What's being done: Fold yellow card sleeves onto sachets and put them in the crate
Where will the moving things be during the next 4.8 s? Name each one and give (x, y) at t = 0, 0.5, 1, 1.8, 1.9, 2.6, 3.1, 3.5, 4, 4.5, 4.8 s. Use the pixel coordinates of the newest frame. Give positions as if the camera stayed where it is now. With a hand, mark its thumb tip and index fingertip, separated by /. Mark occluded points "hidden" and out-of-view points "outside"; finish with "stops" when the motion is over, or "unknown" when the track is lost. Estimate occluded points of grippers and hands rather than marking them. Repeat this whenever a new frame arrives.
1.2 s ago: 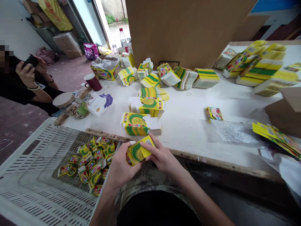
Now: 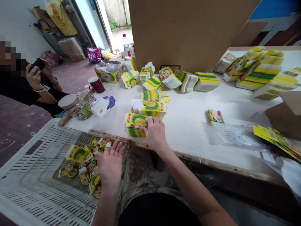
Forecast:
yellow card sleeve box: (79, 154) (91, 158) (91, 158) (91, 158) (91, 158) (91, 158) (91, 158) (91, 158) (91, 158) hidden hidden
yellow card sleeve box: (140, 121) (124, 153) (136, 146) (139, 143) (140, 141) (145, 155) (143, 156) (142, 152) (146, 150) (88, 153) hidden
left hand: (95, 149)/(112, 141) (122, 148)/(130, 142) (132, 147)/(131, 143) (134, 149)/(136, 147) unknown
right hand: (144, 126)/(146, 121) (136, 164)/(144, 157) (141, 152)/(141, 145) (145, 148)/(149, 153) (146, 148)/(147, 153) (155, 153)/(160, 131) (148, 161)/(143, 142) (151, 155)/(143, 148) (150, 152)/(149, 133) (143, 125)/(145, 119) (142, 134)/(143, 129)

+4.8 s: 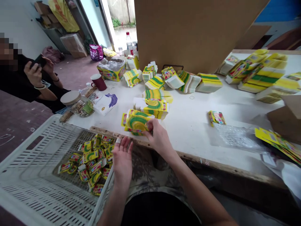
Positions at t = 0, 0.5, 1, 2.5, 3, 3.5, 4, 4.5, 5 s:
yellow card sleeve box: (138, 122) (132, 147) (142, 152) (147, 151) (108, 147) (94, 154) (94, 154) hidden hidden
yellow card sleeve box: hidden hidden hidden (141, 118) (141, 118) (127, 143) (135, 143) (139, 150) (153, 158)
left hand: (111, 150)/(120, 139) (123, 150)/(134, 143) (138, 168)/(129, 134) (148, 159)/(141, 138) (110, 150)/(110, 141) (120, 149)/(128, 138) unknown
right hand: (144, 133)/(146, 128) (138, 160)/(142, 150) (153, 156)/(144, 157) (149, 155)/(149, 134) (141, 135)/(144, 120) (141, 149)/(140, 135) (143, 149)/(142, 143) (153, 148)/(147, 149) (149, 151)/(146, 137)

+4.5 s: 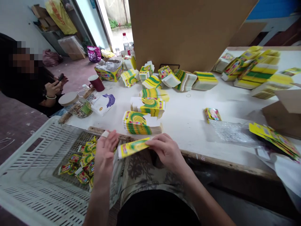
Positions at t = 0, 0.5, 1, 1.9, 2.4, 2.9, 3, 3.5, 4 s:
yellow card sleeve box: (135, 147) (149, 155) (143, 149) (126, 145) (102, 142) (77, 140) stops
yellow card sleeve box: (139, 119) (139, 119) (139, 119) (139, 119) (134, 123) (135, 142) (135, 139) (139, 149) (144, 150)
left hand: (116, 152)/(115, 132) (150, 162)/(144, 143) (145, 157)/(139, 141) (133, 148)/(121, 141) (120, 145)/(127, 137) (129, 144)/(132, 139) (134, 143)/(132, 139) (145, 164)/(137, 138) (145, 161)/(142, 142)
right hand: (150, 145)/(144, 146) (146, 148)/(143, 135) (148, 151)/(141, 138) (135, 145)/(137, 126) (140, 136)/(141, 125) (140, 150)/(140, 144) (144, 145)/(142, 145) (143, 157)/(138, 143) (142, 156)/(140, 134)

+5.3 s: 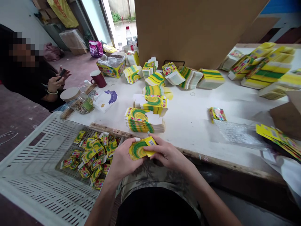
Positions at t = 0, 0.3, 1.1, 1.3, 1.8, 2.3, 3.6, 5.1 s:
yellow card sleeve box: (142, 148) (143, 146) (137, 144) (85, 147) hidden hidden hidden hidden
yellow card sleeve box: (141, 115) (141, 115) (141, 115) (140, 115) (130, 135) (134, 143) (146, 151) (145, 144)
left hand: (144, 156)/(139, 141) (145, 155)/(141, 140) (141, 149)/(130, 138) (84, 151)/(101, 141) (122, 142)/(130, 135) (128, 148)/(131, 137) (152, 163)/(148, 142) (146, 152)/(138, 136)
right hand: (151, 154)/(143, 148) (150, 155)/(146, 144) (148, 136)/(142, 130) (143, 122)/(144, 116) (140, 144)/(143, 137) (137, 154)/(141, 145) (150, 158)/(143, 143) (149, 149)/(150, 127)

